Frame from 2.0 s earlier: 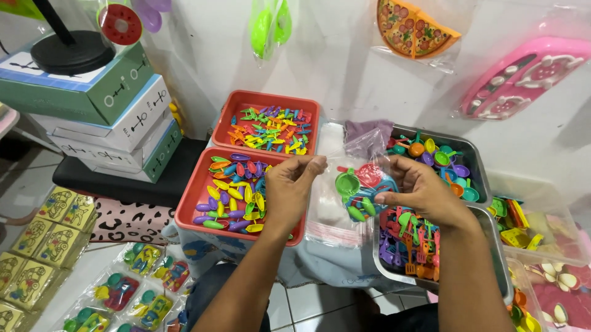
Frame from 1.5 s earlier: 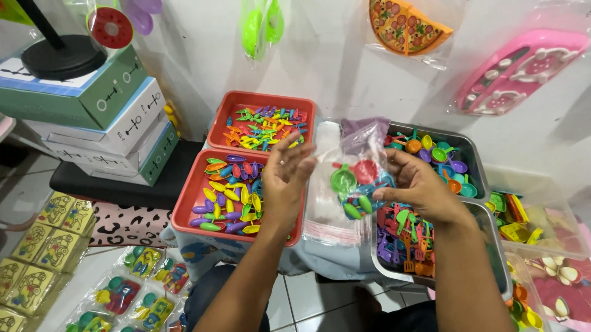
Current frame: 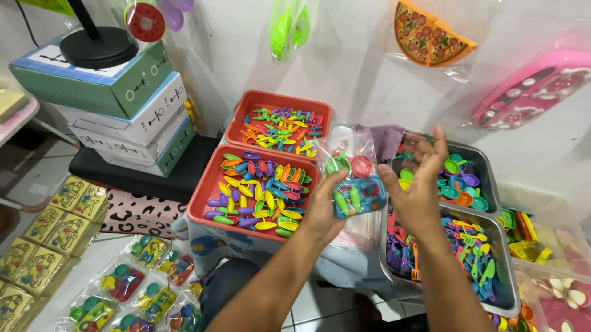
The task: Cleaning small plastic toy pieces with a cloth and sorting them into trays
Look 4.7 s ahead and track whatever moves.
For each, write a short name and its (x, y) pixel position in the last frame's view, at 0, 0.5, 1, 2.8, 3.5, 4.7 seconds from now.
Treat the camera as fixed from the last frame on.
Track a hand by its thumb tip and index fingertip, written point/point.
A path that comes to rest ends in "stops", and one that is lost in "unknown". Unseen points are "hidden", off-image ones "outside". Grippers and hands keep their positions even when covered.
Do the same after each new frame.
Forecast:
clear bag of toys with blue stove: (353, 177) (351, 171) (16, 280) outside hidden hidden
left hand: (346, 172)/(352, 162) (362, 173)/(356, 168) (29, 287)/(29, 278) (148, 302)/(124, 310) (207, 209)/(200, 194) (349, 215)/(362, 195)
right hand: (383, 170)/(428, 135) (386, 179)/(382, 161) (329, 235)/(323, 213) (376, 298)/(368, 283) (504, 325)/(504, 326) (543, 231)/(546, 220)

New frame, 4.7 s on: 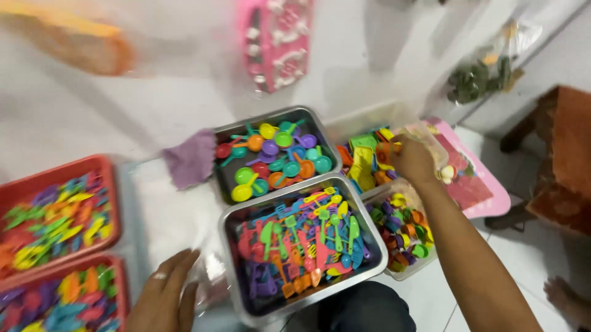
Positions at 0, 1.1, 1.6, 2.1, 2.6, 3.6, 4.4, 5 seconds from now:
purple and grey cloth: (190, 159) (200, 153) (188, 176) (136, 276) (159, 259) (160, 251) (147, 297) (153, 297)
orange toy stove: hidden (17, 284) (71, 274) (137, 282) (146, 287) (165, 295) (114, 278) (101, 281)
left hand: (191, 283)/(194, 251) outside/(17, 253) (28, 265)/(54, 229) (85, 280)/(127, 224) (121, 275)/(181, 225) (112, 266)/(190, 245) (53, 296)/(132, 224) (34, 286)/(104, 228)
right hand: (392, 155)/(391, 142) (219, 162)/(213, 158) (203, 155)/(206, 160) (169, 296)/(136, 275) (190, 280)/(155, 256) (172, 287)/(162, 270) (174, 308)/(145, 296) (201, 292)/(166, 275)

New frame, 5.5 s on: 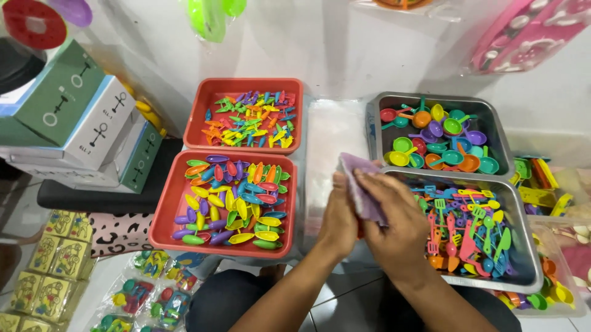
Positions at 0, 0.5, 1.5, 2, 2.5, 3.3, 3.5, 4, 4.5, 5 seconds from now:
purple and grey cloth: (363, 187) (358, 195) (375, 182) (338, 205) (336, 209) (334, 200) (342, 189) (339, 185) (348, 205) (405, 178)
orange toy stove: hidden hidden (358, 217) (314, 173) (318, 169) (313, 170) (320, 168) (319, 172) (318, 177) (376, 209)
left hand: (335, 175)/(381, 166) (325, 167)/(358, 149) (352, 176)/(375, 185) (284, 147)/(322, 137) (275, 168)/(331, 139) (275, 149)/(328, 132) (297, 155)/(346, 137) (294, 155)/(348, 140) (296, 148)/(327, 147) (372, 179)/(395, 192)
right hand: (369, 198)/(361, 176) (359, 211)/(352, 192) (382, 202)/(370, 170) (350, 220)/(334, 202) (346, 237)/(330, 203) (349, 223)/(331, 188) (349, 214)/(337, 178) (330, 216)/(329, 177) (375, 212)/(350, 191) (398, 170)/(401, 183)

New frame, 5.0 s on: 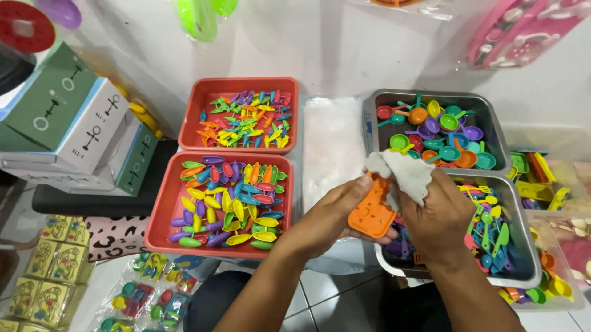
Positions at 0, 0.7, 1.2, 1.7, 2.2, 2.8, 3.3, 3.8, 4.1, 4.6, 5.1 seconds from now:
purple and grey cloth: (403, 175) (375, 191) (370, 205) (374, 196) (366, 206) (378, 193) (382, 195) (385, 182) (389, 186) (369, 207) (370, 200)
orange toy stove: (374, 207) (353, 175) (359, 165) (361, 176) (358, 168) (357, 173) (363, 182) (357, 183) (354, 177) (354, 165) (355, 166)
left hand: (369, 177)/(392, 189) (340, 158)/(363, 135) (341, 161)/(366, 138) (350, 168)/(372, 154) (337, 163)/(365, 172) (338, 164)/(370, 172) (361, 167)/(382, 151) (346, 168)/(361, 168) (339, 162)/(346, 161) (335, 163)/(375, 165) (338, 159)/(366, 144)
right hand: (396, 168)/(399, 181) (361, 194)/(366, 169) (366, 194)/(361, 180) (364, 187)/(362, 170) (355, 201)/(355, 188) (371, 196)/(366, 180) (383, 186)/(372, 170) (389, 186)/(382, 167) (388, 189)/(386, 166) (361, 202)/(358, 186) (362, 202)/(359, 182)

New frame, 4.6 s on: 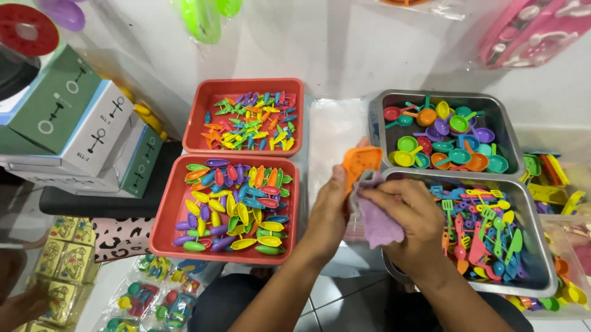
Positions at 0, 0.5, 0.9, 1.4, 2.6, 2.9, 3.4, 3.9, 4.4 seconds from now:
purple and grey cloth: (375, 212) (376, 205) (386, 199) (389, 205) (375, 213) (364, 220) (384, 218) (374, 207) (400, 186)
orange toy stove: (359, 169) (360, 170) (364, 180) (366, 179) (343, 170) (349, 167) (351, 173) (370, 169) (335, 171)
left hand: (340, 167)/(381, 169) (342, 163)/(372, 147) (349, 167)/(378, 150) (353, 172)/(382, 152) (321, 165)/(346, 135) (324, 166)/(345, 132) (326, 167)/(347, 135) (355, 164)/(391, 162) (322, 161)/(341, 160)
right hand: (367, 207)/(364, 190) (367, 207)/(364, 186) (377, 199)/(376, 180) (377, 194)/(370, 182) (360, 208)/(347, 201) (351, 216)/(348, 202) (373, 206)/(367, 195) (370, 203)/(362, 188) (411, 167)/(406, 166)

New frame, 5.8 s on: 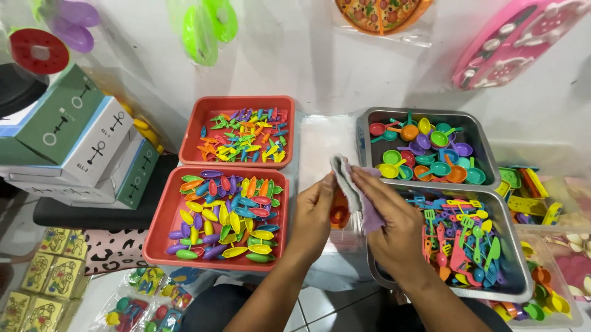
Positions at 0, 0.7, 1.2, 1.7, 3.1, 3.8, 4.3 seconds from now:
purple and grey cloth: (358, 191) (315, 223) (332, 206) (324, 212) (343, 190) (349, 197) (341, 184)
orange toy stove: (339, 205) (302, 177) (328, 173) (308, 178) (325, 193) (337, 222) (331, 204)
left hand: (332, 179)/(352, 187) (273, 164)/(295, 150) (284, 186)/(331, 165) (268, 178)/(312, 158) (307, 183)/(347, 173) (322, 180)/(363, 200) (279, 178)/(333, 157)
right hand: (364, 197)/(353, 174) (323, 236)/(312, 211) (337, 225)/(324, 192) (334, 229)/(318, 202) (336, 210)/(349, 182) (348, 212)/(340, 179) (333, 211)/(345, 166)

